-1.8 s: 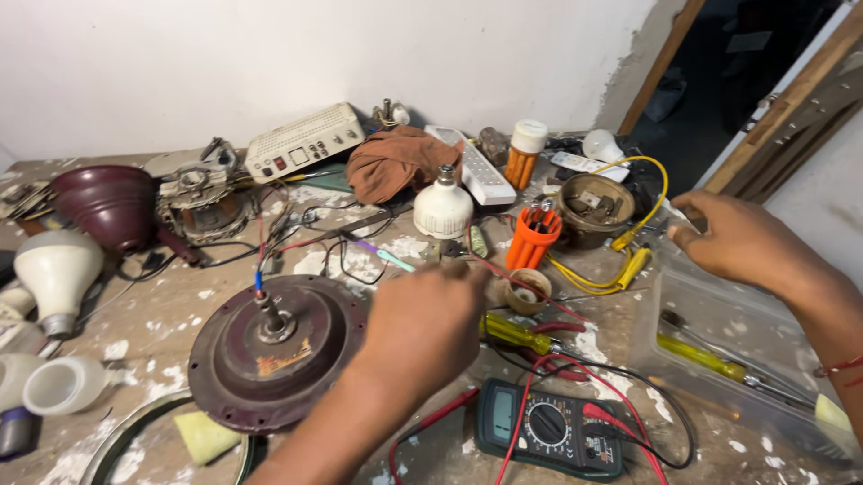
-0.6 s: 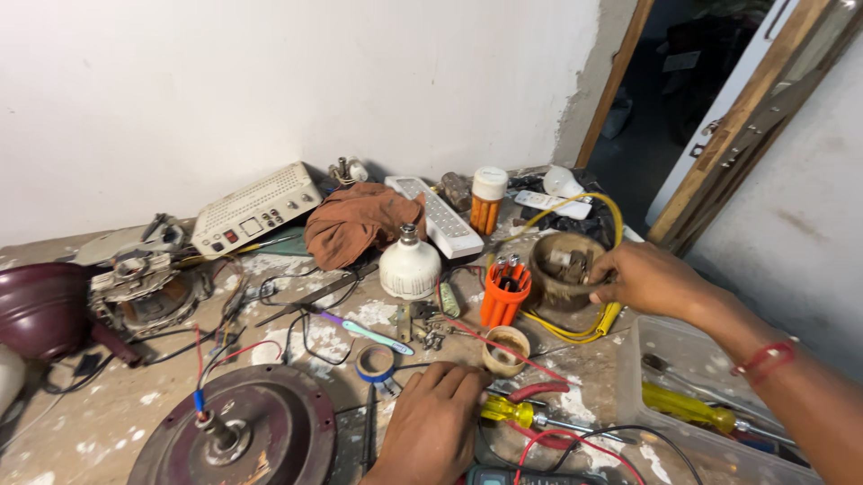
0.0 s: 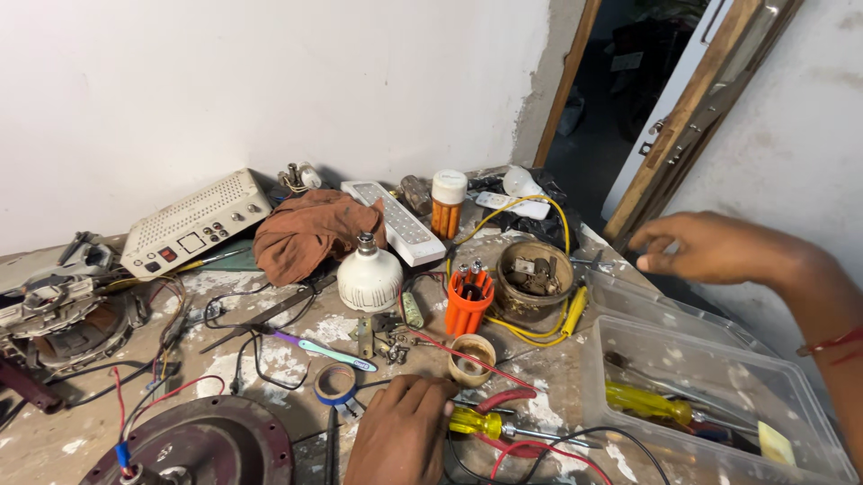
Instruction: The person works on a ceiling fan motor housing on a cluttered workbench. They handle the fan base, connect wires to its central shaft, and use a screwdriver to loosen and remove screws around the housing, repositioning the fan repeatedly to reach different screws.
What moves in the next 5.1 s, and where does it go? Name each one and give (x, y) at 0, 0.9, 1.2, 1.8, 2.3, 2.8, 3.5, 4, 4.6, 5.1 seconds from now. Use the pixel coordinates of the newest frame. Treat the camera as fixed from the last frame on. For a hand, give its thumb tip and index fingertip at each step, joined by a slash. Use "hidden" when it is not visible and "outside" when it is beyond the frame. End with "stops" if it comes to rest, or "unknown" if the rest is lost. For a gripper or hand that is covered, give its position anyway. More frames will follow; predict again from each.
brown cloth rag: (314, 233) (283, 244) (312, 222) (414, 119) (329, 195) (315, 218) stops
white rectangular LED lamp: (398, 224) (398, 224) (398, 224) (398, 224) (398, 224) (414, 245) (382, 171) (395, 223) (400, 229) (400, 229)
left hand: (447, 408)/(452, 392) (468, 405)/(458, 391) (468, 408)/(459, 393) (471, 407)/(461, 393) (477, 405)/(461, 400) (471, 403)/(458, 398) (457, 407)/(448, 397) (451, 407)/(445, 396) (443, 406)/(442, 395) (439, 423)/(445, 387)
right hand: (636, 265)/(638, 241) (297, 269)/(269, 208) (314, 219)/(310, 198) (423, 95)/(421, 69) (385, 223)/(387, 205) (395, 253)/(417, 231) (388, 169)/(415, 170) (391, 251)/(411, 217) (462, 290)/(474, 259) (519, 419)/(507, 395)

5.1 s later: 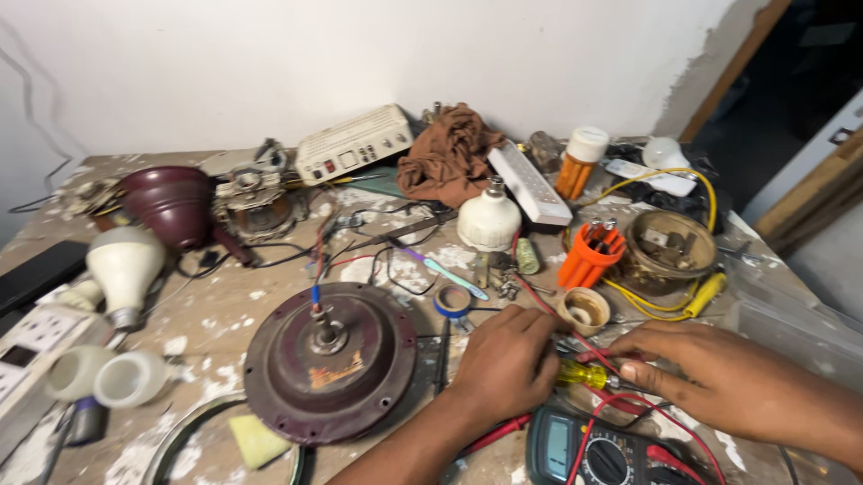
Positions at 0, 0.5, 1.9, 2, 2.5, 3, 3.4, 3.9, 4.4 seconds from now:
maroon ceiling fan motor housing: (330, 361) (330, 361) (361, 341) (355, 343) (335, 353) stops
folded yellow sandpaper: (258, 439) (258, 439) (258, 439) (258, 439) (258, 439) (252, 456) (249, 450) (151, 385) hidden
left hand: (548, 358)/(559, 328) (511, 396)/(516, 357) (228, 400)/(239, 371) (223, 398)/(234, 369) (220, 400)/(229, 368) (231, 465)/(244, 420) (228, 458)/(243, 412) (151, 402)/(150, 354) (223, 379)/(214, 347)
right hand: (627, 378)/(615, 355) (601, 380)/(598, 371) (464, 294)/(449, 272) (459, 302)/(439, 275) (463, 340)/(445, 296) (451, 354)/(437, 307) (446, 342)/(428, 313) (448, 344)/(426, 313) (552, 319)/(519, 279)

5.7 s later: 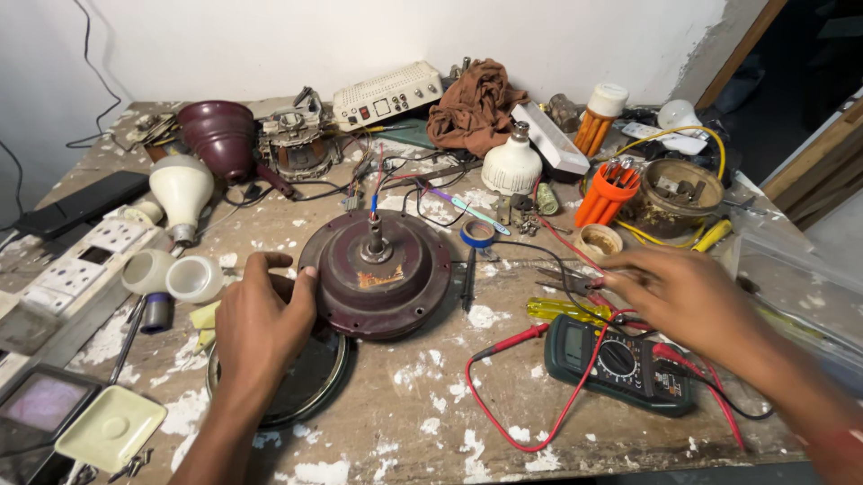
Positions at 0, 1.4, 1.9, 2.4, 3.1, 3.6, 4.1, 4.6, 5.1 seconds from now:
metal tweezers: hidden hidden hidden (569, 266) (538, 196) (608, 201) (573, 200) (568, 200) (631, 143)
left hand: (311, 271)/(282, 267) (541, 245)/(523, 250) (567, 262)/(555, 254) (544, 259)/(511, 222) (507, 245)/(492, 241) (564, 271)/(549, 243) (555, 282)/(539, 265) (553, 281)/(541, 259) (507, 204)/(508, 184)
right hand: (605, 282)/(609, 266) (550, 237)/(555, 223) (682, 254)/(688, 245) (578, 225)/(568, 223) (542, 206)/(527, 202) (597, 218)/(586, 207) (563, 220)/(555, 211) (560, 213)/(558, 208) (624, 146)/(617, 147)

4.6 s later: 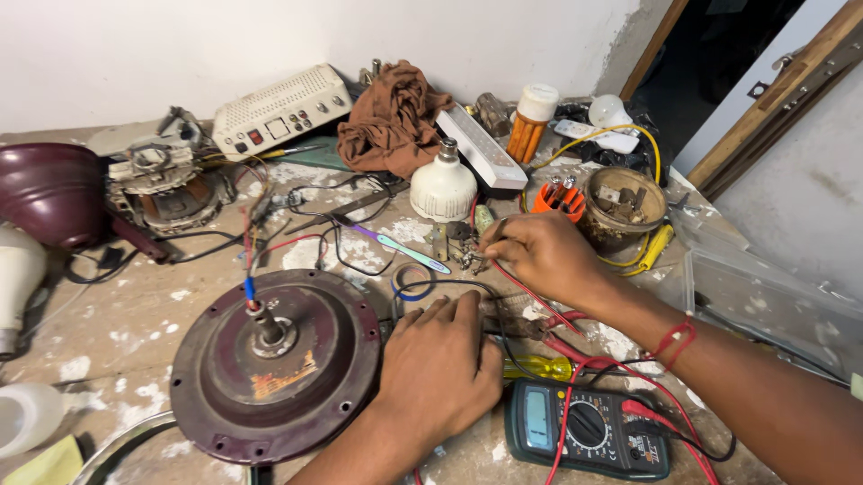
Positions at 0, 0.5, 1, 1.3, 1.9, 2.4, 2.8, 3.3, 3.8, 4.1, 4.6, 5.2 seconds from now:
maroon ceiling fan motor housing: (275, 364) (275, 364) (275, 364) (275, 364) (275, 364) (275, 364) (275, 364) (275, 364) (275, 364) (275, 364) (275, 364) (298, 354)
metal tweezers: (494, 241) (557, 184) (390, 231) (273, 253) (319, 223) (325, 221) (196, 252) (46, 331) (93, 345) stops
small metal screw: hidden (483, 235) (336, 301) (256, 318) (292, 284) (273, 292) outside outside outside (48, 247) (260, 285) (382, 303)
left hand: (487, 342)/(471, 310) (419, 270)/(419, 240) (163, 264)/(137, 218) (85, 288)/(57, 238) (162, 316)/(193, 269) (239, 301)/(229, 279) outside outside outside (17, 262)/(47, 247) (251, 302)/(249, 281) (260, 324)/(252, 282)
right hand: (487, 249)/(485, 243) (548, 180)/(541, 178) (420, 210)/(414, 220) (343, 223)/(344, 230) (361, 197)/(359, 208) (379, 206)/(372, 214) (269, 254)/(267, 247) (127, 315)/(136, 286) (138, 302)/(174, 281) (90, 206)/(102, 222) (263, 289)/(260, 268) (394, 308)/(376, 290)

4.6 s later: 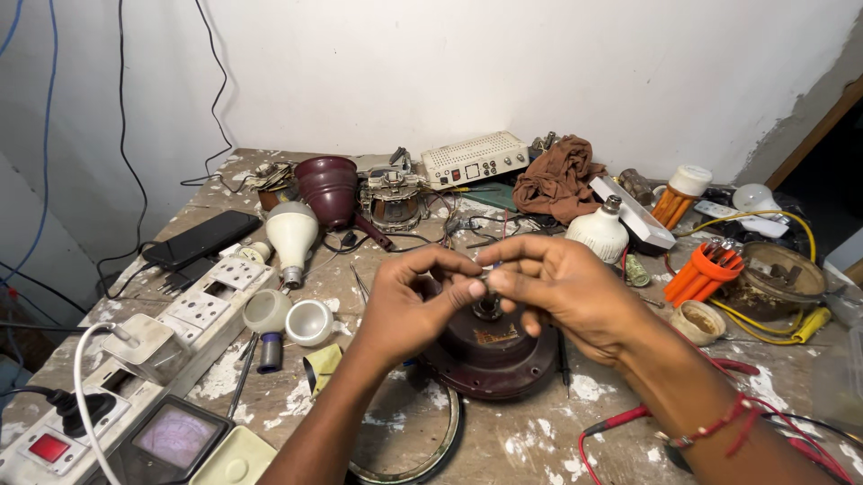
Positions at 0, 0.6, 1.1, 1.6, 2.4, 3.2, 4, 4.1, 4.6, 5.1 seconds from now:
maroon ceiling fan motor housing: (488, 339) (486, 339) (487, 344) (487, 341) (479, 348) (477, 333) (498, 305) (501, 313) (493, 318) (463, 312)
small metal screw: (485, 275) (554, 315) (534, 395) (582, 356) hidden hidden hidden hidden hidden hidden
left hand: (478, 285)/(475, 271) (466, 307)/(461, 277) (487, 355)/(478, 299) (481, 352)/(465, 279) (424, 421)/(431, 281) (441, 412)/(418, 296) (460, 369)/(428, 267) (468, 380)/(433, 272) (476, 387)/(428, 284) (433, 364)/(402, 292)
right hand: (496, 275)/(482, 264) (566, 320)/(548, 305) (552, 402)/(538, 390) (589, 332)/(561, 342) (547, 368)/(565, 344) (545, 339)/(548, 329) (574, 305)/(576, 298) (575, 309)/(577, 297) (560, 312)/(559, 303) (538, 380)/(544, 353)

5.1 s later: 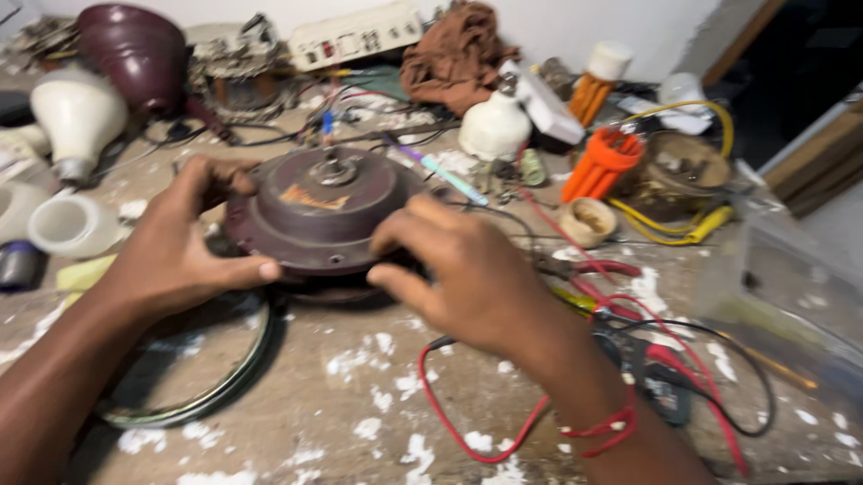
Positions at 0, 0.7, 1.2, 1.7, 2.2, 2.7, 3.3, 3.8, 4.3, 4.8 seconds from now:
maroon ceiling fan motor housing: (324, 213) (331, 202) (331, 205) (334, 213) (329, 226) (333, 229) (339, 232) (341, 235) (348, 238) (356, 241)
left hand: (276, 273)/(240, 188) (287, 247)/(248, 180) (300, 262)/(250, 190) (302, 286)/(253, 191) (300, 306)/(253, 191) (306, 321)/(255, 201) (307, 335)/(260, 207) (321, 280)/(277, 184) (329, 310)/(281, 181) (326, 329)/(293, 183)
right hand: (376, 281)/(386, 249) (394, 295)/(406, 289) (381, 291)/(387, 272) (369, 307)/(377, 288) (389, 289)/(393, 241) (387, 312)/(385, 272) (411, 323)/(385, 285) (400, 313)/(387, 270) (409, 335)/(398, 295) (416, 358)/(403, 313)

